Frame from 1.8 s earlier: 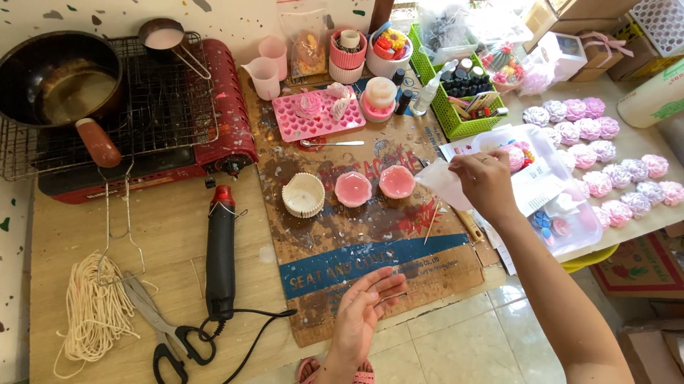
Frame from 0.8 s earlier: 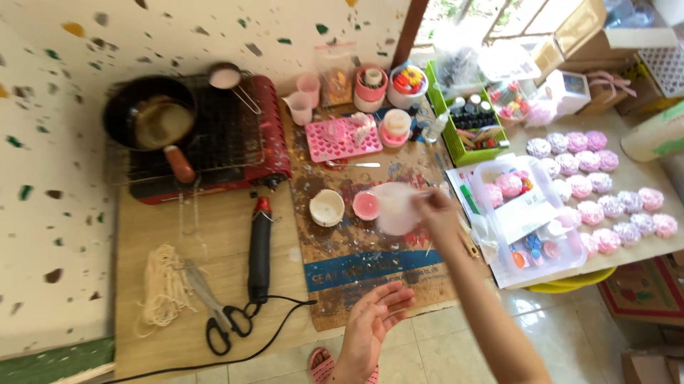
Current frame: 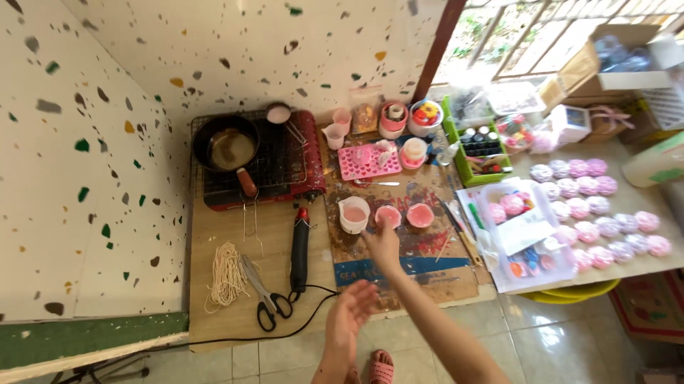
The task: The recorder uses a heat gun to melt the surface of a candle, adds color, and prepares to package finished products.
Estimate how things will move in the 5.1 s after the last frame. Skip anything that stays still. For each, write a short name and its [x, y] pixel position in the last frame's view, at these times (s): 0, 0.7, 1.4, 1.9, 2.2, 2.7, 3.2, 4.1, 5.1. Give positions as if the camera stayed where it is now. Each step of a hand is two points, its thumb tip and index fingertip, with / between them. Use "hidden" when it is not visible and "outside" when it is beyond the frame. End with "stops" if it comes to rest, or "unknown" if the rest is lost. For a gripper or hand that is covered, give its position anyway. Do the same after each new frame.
clear bag of plastic packaging sheets: hidden outside outside outside outside outside outside [677, 252] outside
left hand: [352, 294]/[363, 282] [444, 315]/[442, 280] [590, 279]/[620, 287] outside outside [460, 291]/[449, 270] [408, 264]/[396, 254] [486, 279]/[472, 275] outside
right hand: [364, 233]/[377, 219] [428, 282]/[406, 274] [612, 328]/[606, 291] outside/[640, 300] outside/[676, 301] [633, 275]/[619, 267] [567, 262]/[567, 269] outside/[672, 284] outside

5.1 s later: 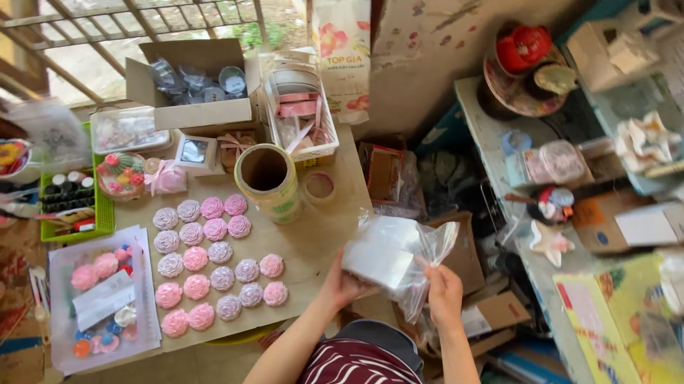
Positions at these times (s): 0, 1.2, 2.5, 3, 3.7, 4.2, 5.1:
clear bag of plastic packaging sheets: [393, 256] [372, 136] [337, 156] stops
large roll of cling film: [270, 186] [273, 175] [347, 250] [347, 255] [354, 259] [356, 254] [358, 253]
left hand: [344, 249]/[368, 255] [311, 168]/[272, 146] [290, 262]/[278, 259] [290, 268]/[292, 271] [283, 262]/[288, 274] [305, 281]/[291, 265] [307, 282]/[292, 265]
right hand: [429, 269]/[418, 264] [370, 158]/[381, 147] [403, 220]/[394, 223] [394, 226]/[390, 228] [392, 224]/[399, 232] [326, 257]/[322, 247] [304, 261]/[307, 254]

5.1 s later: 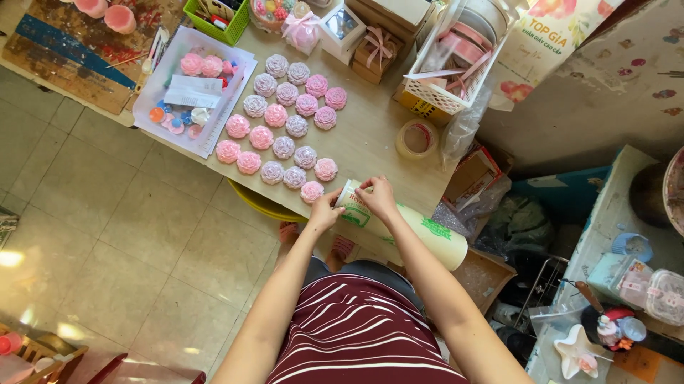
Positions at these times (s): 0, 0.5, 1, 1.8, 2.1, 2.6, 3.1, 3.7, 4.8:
large roll of cling film: [402, 225] [401, 223] [400, 228] [429, 233] [419, 253] [407, 244] [404, 231] [384, 224] [375, 241]
left hand: [344, 209]/[344, 187] [343, 210]/[345, 190] [348, 207]/[341, 183] [349, 249]/[353, 238] [330, 225]/[332, 214] [342, 236]/[333, 219] [359, 212]/[341, 200] [346, 203]/[323, 202] [341, 234]/[323, 224]
right hand: [357, 190]/[363, 188] [361, 183]/[365, 183] [354, 198]/[359, 196] [466, 185]/[479, 205] [362, 214]/[375, 208] [340, 227]/[344, 216] [476, 241]/[495, 246] [435, 228]/[447, 226] [339, 186]/[333, 158]

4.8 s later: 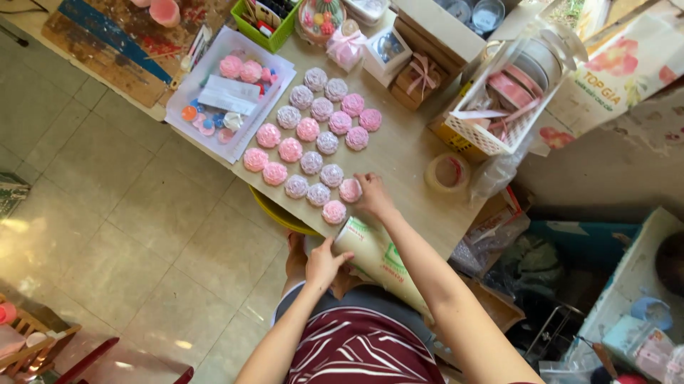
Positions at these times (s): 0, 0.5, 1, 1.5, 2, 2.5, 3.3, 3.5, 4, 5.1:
large roll of cling film: [387, 267] [394, 255] [392, 258] [390, 258] [388, 240] [387, 230] [391, 225] [393, 227] [398, 228] [402, 229]
pink flower candle: [351, 190] [384, 152] [391, 123] stops
pink flower candle: [333, 211] [333, 211] [333, 211] [369, 174] [380, 142] stops
left hand: [354, 254]/[336, 240] [354, 249]/[337, 237] [352, 251]/[337, 241] [351, 252]/[335, 240] [357, 220]/[339, 220] [351, 187]/[334, 189] [353, 181]/[336, 184] [348, 182]/[339, 181] [356, 180]/[343, 185] [365, 198]/[371, 189]
right hand: [357, 204]/[355, 174] [378, 162]/[391, 141] [330, 194]/[351, 171] [367, 171]/[380, 162] [401, 164]/[419, 157] [440, 250]/[435, 262] [401, 211]/[403, 211] [408, 213]/[406, 212] [421, 211]/[418, 211] [426, 205]/[424, 204]

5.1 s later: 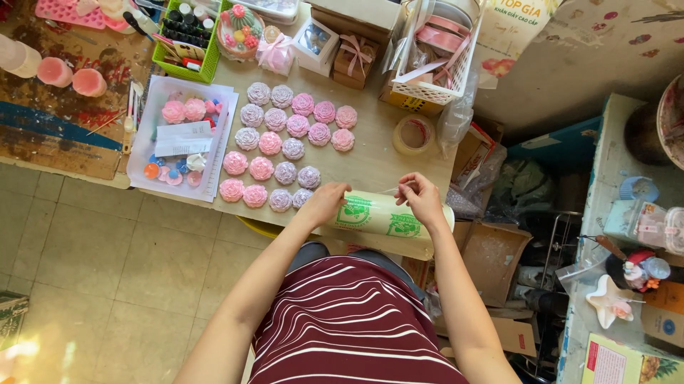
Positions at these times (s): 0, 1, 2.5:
large roll of cling film: [389, 215] [386, 214] [345, 190]
left hand: [346, 201]/[347, 190] [332, 198]/[334, 195] [321, 206]/[328, 198]
right hand: [402, 185]/[400, 185] [399, 195]/[403, 196] [235, 143]/[222, 128]

